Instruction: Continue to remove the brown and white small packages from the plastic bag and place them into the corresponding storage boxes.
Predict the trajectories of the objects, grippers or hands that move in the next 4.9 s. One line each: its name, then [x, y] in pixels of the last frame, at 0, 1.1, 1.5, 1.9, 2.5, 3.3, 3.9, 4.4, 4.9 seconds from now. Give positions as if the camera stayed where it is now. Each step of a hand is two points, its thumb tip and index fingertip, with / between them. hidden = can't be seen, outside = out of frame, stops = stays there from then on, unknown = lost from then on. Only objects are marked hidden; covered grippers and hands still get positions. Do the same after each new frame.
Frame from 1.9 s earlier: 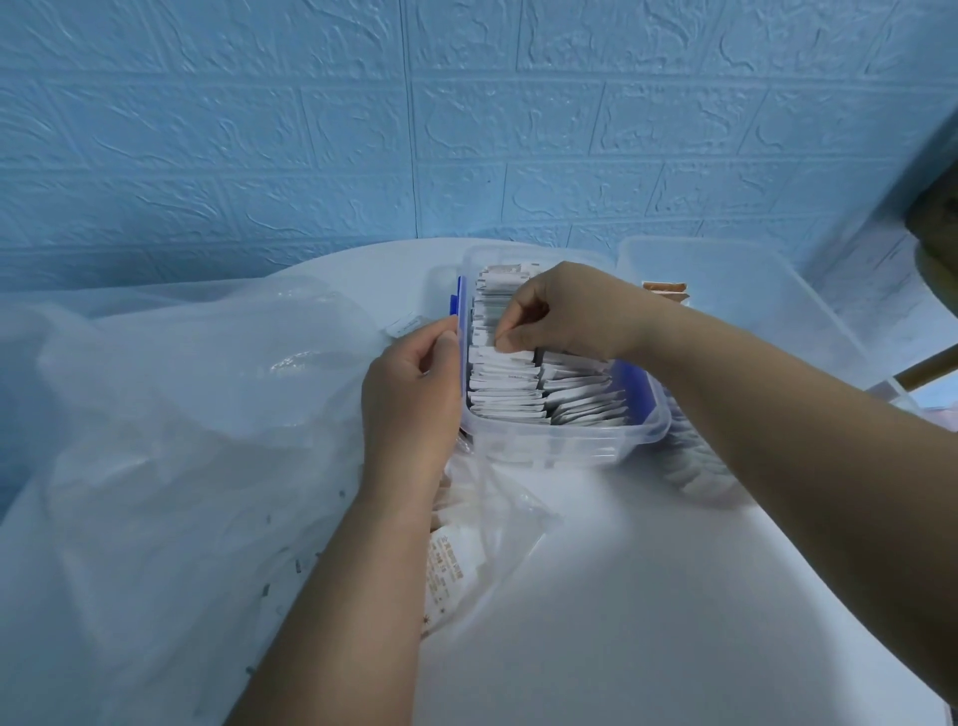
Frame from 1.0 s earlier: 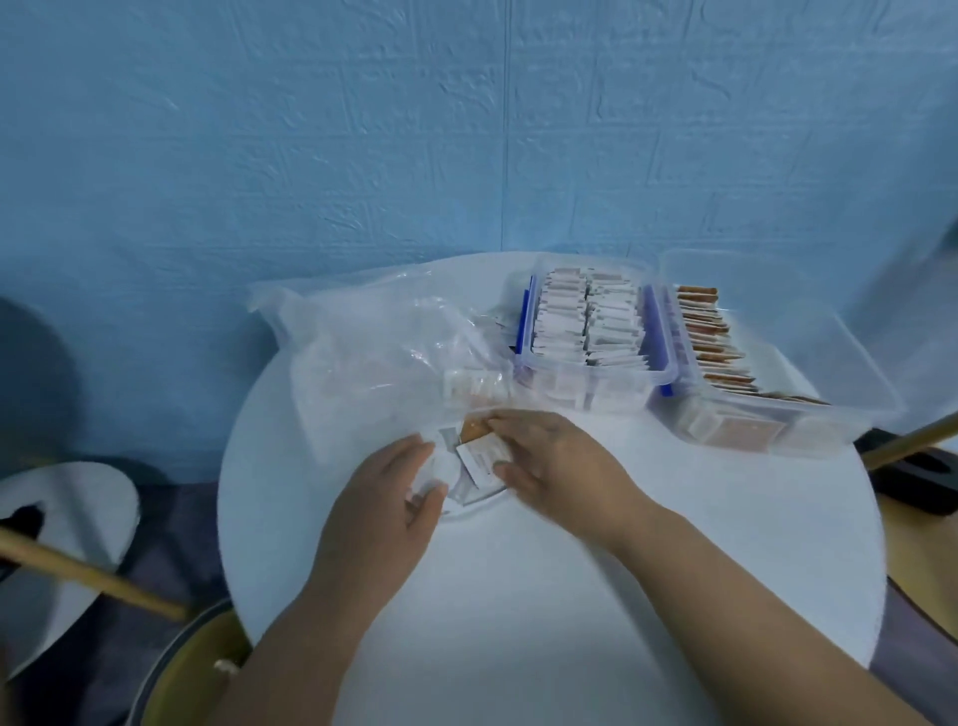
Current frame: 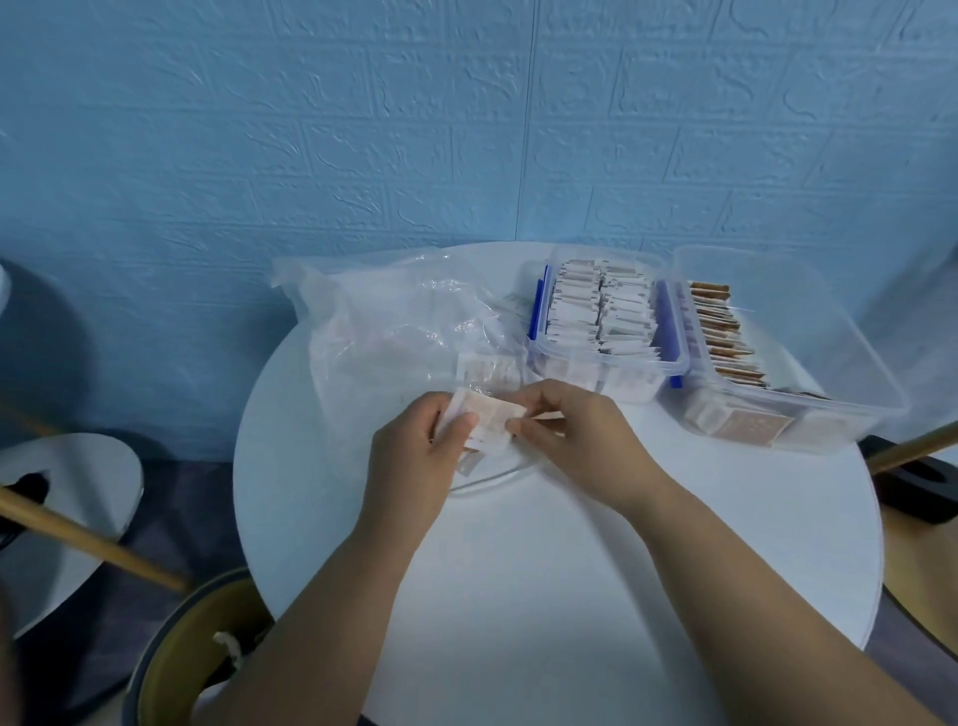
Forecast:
clear plastic bag: [404, 352] [404, 352] [404, 352] [420, 338] [424, 356] [424, 364] stops
stack of brown packets: [486, 419] [481, 410] [409, 361] [410, 384] [427, 414] [441, 416] [452, 399] [420, 401] [399, 408]
left hand: [465, 409]/[465, 408] [459, 389]/[465, 381] [411, 360]/[393, 338] [404, 384]/[388, 360] [422, 414]/[410, 392] [429, 417]/[421, 392] [435, 397]/[426, 369] [416, 402]/[401, 376] [395, 406]/[379, 383]
right hand: [511, 421]/[501, 411] [505, 406]/[515, 395] [517, 393]/[512, 354] [509, 405]/[491, 396] [493, 439]/[532, 361] [514, 433]/[509, 437] [508, 445]/[498, 422] [484, 431]/[466, 412] [503, 448]/[492, 441]

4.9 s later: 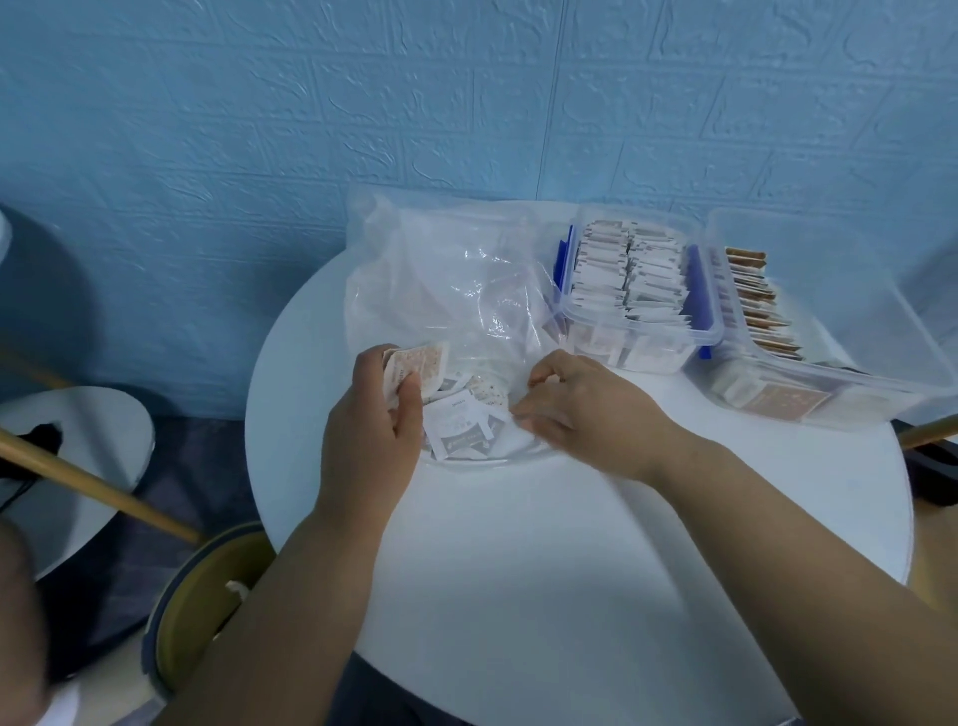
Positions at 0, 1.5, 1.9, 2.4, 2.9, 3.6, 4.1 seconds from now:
stack of brown packets: [416, 370] [589, 403] [645, 462] [660, 474] [631, 476] [805, 392] [869, 326]
left hand: [412, 368]/[395, 343] [559, 395]/[571, 369] [636, 449]/[663, 429] [647, 485]/[675, 440] [617, 490]/[605, 431] [779, 412]/[784, 372] [788, 363]/[760, 331]
right hand: [522, 415]/[510, 407] [674, 373]/[670, 397] [679, 413]/[677, 429] [698, 424]/[672, 414] [639, 482]/[633, 429] [801, 412]/[804, 375] [883, 322]/[864, 295]

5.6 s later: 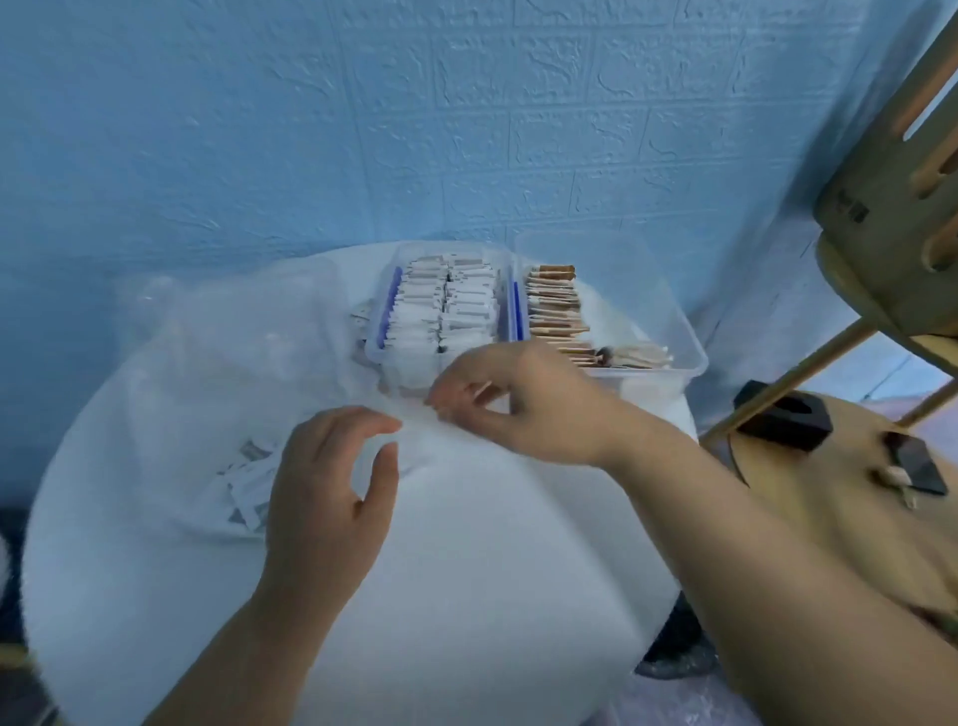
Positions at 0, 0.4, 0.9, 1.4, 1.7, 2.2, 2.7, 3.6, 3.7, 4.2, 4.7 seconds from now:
bunch of white packets: [251, 486] [251, 486] [299, 498] [301, 499] [290, 502] [266, 512] [288, 508] [263, 503] [254, 480] [383, 371] [322, 317]
single white packet: hidden hidden hidden [313, 484] [350, 460] [347, 468] [345, 468] [345, 466] [345, 460] [425, 374] [444, 292]
left hand: [383, 441]/[391, 422] [269, 553]/[271, 516] [296, 534]/[292, 500] [264, 515]/[285, 490] [281, 525]/[269, 469] [246, 533]/[253, 472] [290, 477]/[287, 459] [275, 479]/[262, 463] [254, 448]/[242, 434] [402, 361]/[385, 346] [315, 299]/[305, 294]
right hand: [444, 407]/[428, 405] [313, 548]/[308, 490] [310, 539]/[308, 494] [336, 468]/[329, 477] [359, 438]/[351, 452] [359, 447]/[351, 458] [359, 445]/[349, 462] [357, 447]/[347, 460] [358, 441]/[348, 453] [409, 368]/[428, 349] [445, 292]/[459, 280]

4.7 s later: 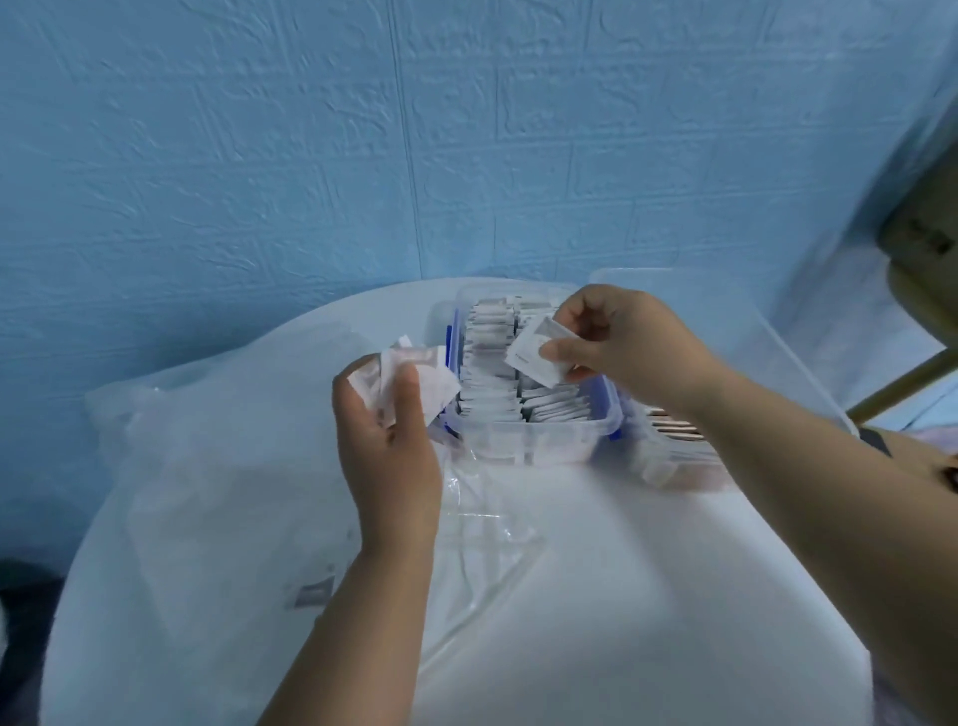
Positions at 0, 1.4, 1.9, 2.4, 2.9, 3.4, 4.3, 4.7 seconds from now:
single white packet: [540, 350] [493, 337] [479, 340] [486, 348] [485, 364] [485, 370] hidden hidden
single white packet: hidden hidden hidden hidden hidden hidden [442, 355] [500, 341]
right hand: [540, 349]/[560, 337] [496, 337]/[492, 325] [476, 343]/[460, 334] [482, 353]/[472, 335] [478, 361]/[479, 357] [475, 371]/[479, 362] [450, 361]/[468, 343] [493, 326]/[497, 323]

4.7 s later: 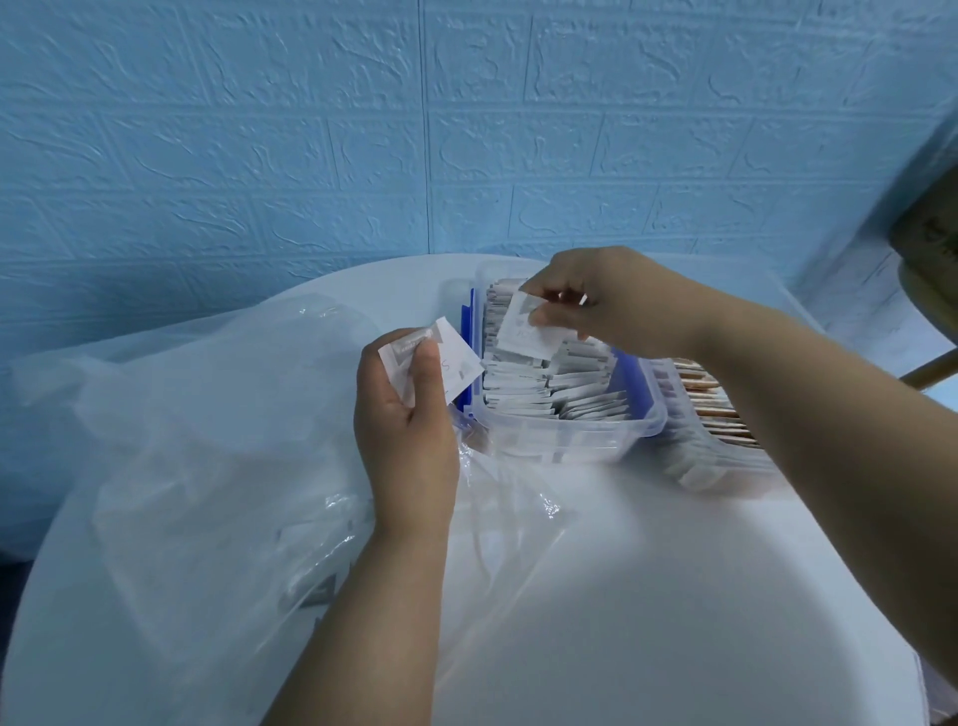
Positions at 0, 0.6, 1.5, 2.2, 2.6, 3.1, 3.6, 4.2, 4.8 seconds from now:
bunch of white packets: [430, 362] [430, 361] [431, 363] [435, 353] [418, 355] [423, 357] [425, 359] [431, 359] [449, 357]
single white packet: [533, 326] [512, 354] [512, 365] hidden hidden hidden hidden hidden hidden
single white packet: hidden hidden hidden [485, 341] [535, 347] [511, 368] [509, 375] [511, 381] hidden
left hand: [423, 337]/[426, 334] [422, 335]/[427, 335] [423, 336]/[427, 333] [440, 332]/[448, 328] [404, 334]/[422, 330] [413, 336]/[431, 339] [420, 334]/[433, 339] [426, 336]/[442, 343] [448, 337]/[459, 334]
right hand: [528, 310]/[529, 306] [508, 346]/[507, 344] [496, 358]/[507, 352] [467, 375]/[460, 341] [523, 338]/[544, 340] [504, 365]/[504, 349] [499, 371]/[504, 363] [500, 368]/[512, 372] [498, 323]/[510, 341]

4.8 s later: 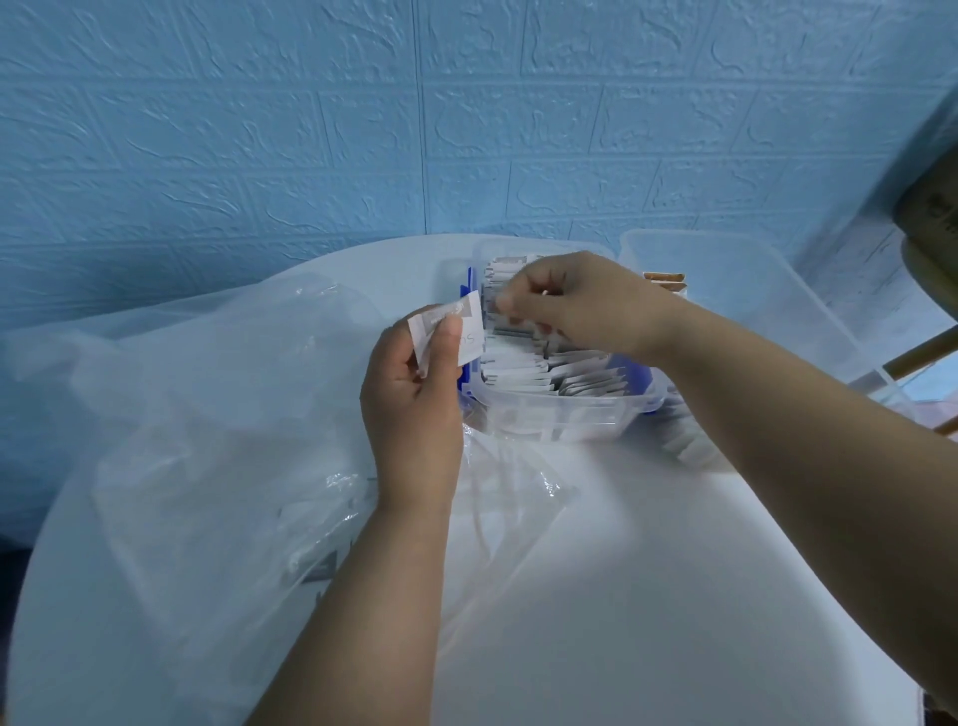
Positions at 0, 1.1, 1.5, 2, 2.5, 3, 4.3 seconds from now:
bunch of white packets: [446, 334] [508, 344] [508, 351] [509, 354] [508, 355] [508, 359] hidden
left hand: [446, 314]/[456, 310] [454, 343]/[473, 329] [456, 343]/[474, 328] [458, 343]/[473, 327] [460, 342]/[474, 326] [459, 343]/[472, 327] [375, 622]/[336, 538]
right hand: [496, 299]/[508, 318] [500, 345]/[509, 341] [505, 345]/[503, 344] [512, 347]/[512, 350] [521, 361]/[500, 350] [524, 363]/[504, 357] [432, 611]/[412, 563]

